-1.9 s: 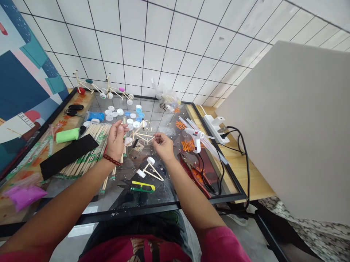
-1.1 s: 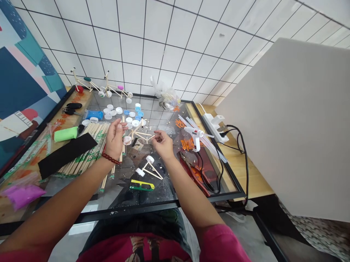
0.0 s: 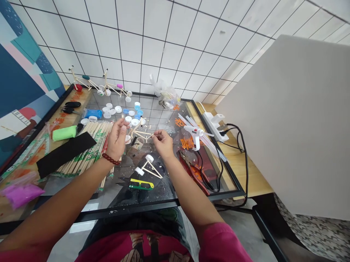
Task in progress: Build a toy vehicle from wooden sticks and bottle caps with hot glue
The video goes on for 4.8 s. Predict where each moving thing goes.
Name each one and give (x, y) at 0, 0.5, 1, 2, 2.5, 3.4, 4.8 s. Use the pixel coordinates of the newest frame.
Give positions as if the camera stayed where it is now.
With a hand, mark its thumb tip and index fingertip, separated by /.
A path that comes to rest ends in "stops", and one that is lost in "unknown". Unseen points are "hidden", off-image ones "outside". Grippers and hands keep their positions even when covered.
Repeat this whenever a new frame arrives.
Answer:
left hand: (125, 126)/(126, 119) (130, 130)/(129, 120) stops

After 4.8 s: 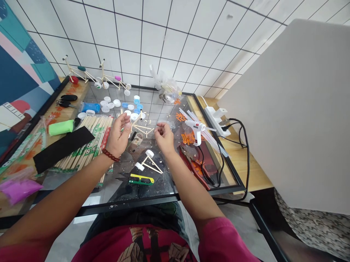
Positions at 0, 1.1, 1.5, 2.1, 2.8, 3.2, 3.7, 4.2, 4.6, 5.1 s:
triangular stick frame with two white bottle cap wheels: (149, 163) (149, 163) (149, 163) (149, 163) (158, 159) (153, 163) (149, 164) (151, 158) (152, 161) (152, 162)
left hand: (130, 125)/(129, 114) (110, 105)/(107, 92) (90, 129)/(94, 110) (141, 172)/(140, 155) (146, 175)/(149, 170) (141, 167)/(141, 171) (149, 150)/(144, 159) (153, 147)/(150, 151) (156, 149)/(154, 153) (159, 149)/(157, 156)
right hand: (155, 131)/(157, 125) (165, 125)/(167, 122) (177, 136)/(175, 134) (156, 171)/(158, 164) (149, 164)/(151, 170) (142, 185)/(141, 190) (153, 153)/(151, 155) (148, 151)/(150, 156) (151, 153)/(154, 157) (188, 164)/(192, 164)

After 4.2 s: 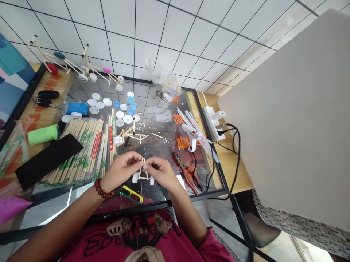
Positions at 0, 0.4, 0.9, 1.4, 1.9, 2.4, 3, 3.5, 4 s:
triangular stick frame with two white bottle cap wheels: (143, 172) (144, 174) (144, 176) (145, 182) (143, 180) (144, 183) (144, 191) (143, 195) (139, 202)
red-handled pliers: (184, 170) (184, 170) (185, 167) (184, 168) (187, 170) (208, 162) (199, 178) (170, 183) (162, 189)
left hand: (146, 162)/(143, 163) (149, 162)/(147, 164) (153, 163)/(150, 166) (153, 169)/(154, 171) (150, 167)/(152, 173) (151, 167)/(151, 174) (153, 174)/(154, 179) (155, 182)/(154, 190) (157, 185)/(151, 197)
right hand: (141, 166)/(143, 169) (144, 167)/(147, 168) (180, 174)/(184, 173) (186, 181)/(186, 179) (190, 179)/(189, 179) (207, 181)/(200, 170) (204, 220)/(197, 213) (179, 210)/(177, 201) (173, 216)/(174, 209)

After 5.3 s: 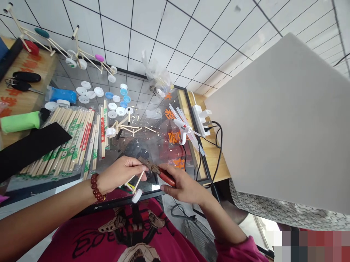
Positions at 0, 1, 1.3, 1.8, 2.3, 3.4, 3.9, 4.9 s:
triangular stick frame with two white bottle cap wheels: (136, 184) (139, 187) (138, 186) (140, 190) (139, 182) (144, 179) (140, 176) (132, 187)
red-handled pliers: (157, 170) (157, 174) (157, 173) (158, 176) (158, 168) (169, 158) (170, 159) (171, 160)
left hand: (150, 168)/(147, 178) (152, 172)/(147, 185) (149, 171)/(145, 184) (153, 175)/(147, 188) (152, 166)/(146, 180) (153, 168)/(152, 167) (148, 168)/(149, 169) (143, 175)/(144, 181)
right hand: (162, 189)/(155, 169) (165, 186)/(158, 177) (167, 189)/(154, 170) (161, 184)/(162, 182) (160, 182)/(157, 168) (168, 165)/(173, 155) (172, 166)/(171, 157) (149, 176)/(146, 179)

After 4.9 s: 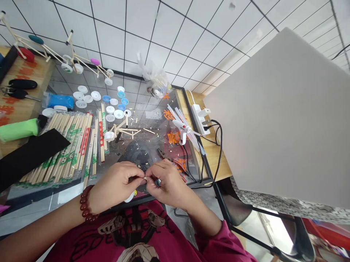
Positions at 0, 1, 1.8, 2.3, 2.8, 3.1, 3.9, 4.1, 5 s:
triangular stick frame with two white bottle cap wheels: (132, 191) (139, 177) (138, 180) (137, 184) (137, 187) (132, 190) (126, 191) (126, 192) (128, 195)
red-handled pliers: (171, 162) (168, 164) (163, 171) (161, 172) (156, 176) (155, 178) (155, 179) stops
left hand: (143, 178)/(144, 185) (138, 161)/(143, 161) (147, 167)/(147, 167) (148, 170)/(144, 181) (151, 173)/(145, 184) (148, 176)/(142, 188) (146, 181)/(143, 187) stops
right hand: (149, 179)/(145, 183) (171, 171)/(173, 177) (165, 185)/(166, 191) (165, 190)/(163, 194) (163, 195)/(157, 197) (162, 197)/(157, 199) (159, 198)/(164, 201) stops

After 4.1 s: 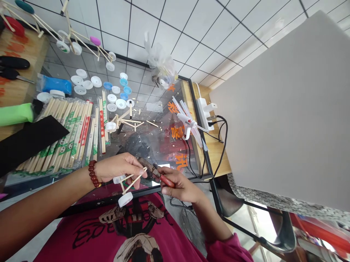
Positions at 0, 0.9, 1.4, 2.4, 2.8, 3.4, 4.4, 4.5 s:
triangular stick frame with two white bottle cap wheels: (129, 185) (130, 188) (130, 190) (126, 189) (126, 191) (124, 191) (128, 187) (128, 187)
right hand: (162, 193)/(164, 194) (162, 194)/(164, 194) (168, 197)/(161, 194) (160, 189)/(163, 190) (166, 198)/(156, 192) (161, 190)/(168, 191) (164, 182)/(155, 174) (162, 181)/(156, 175)

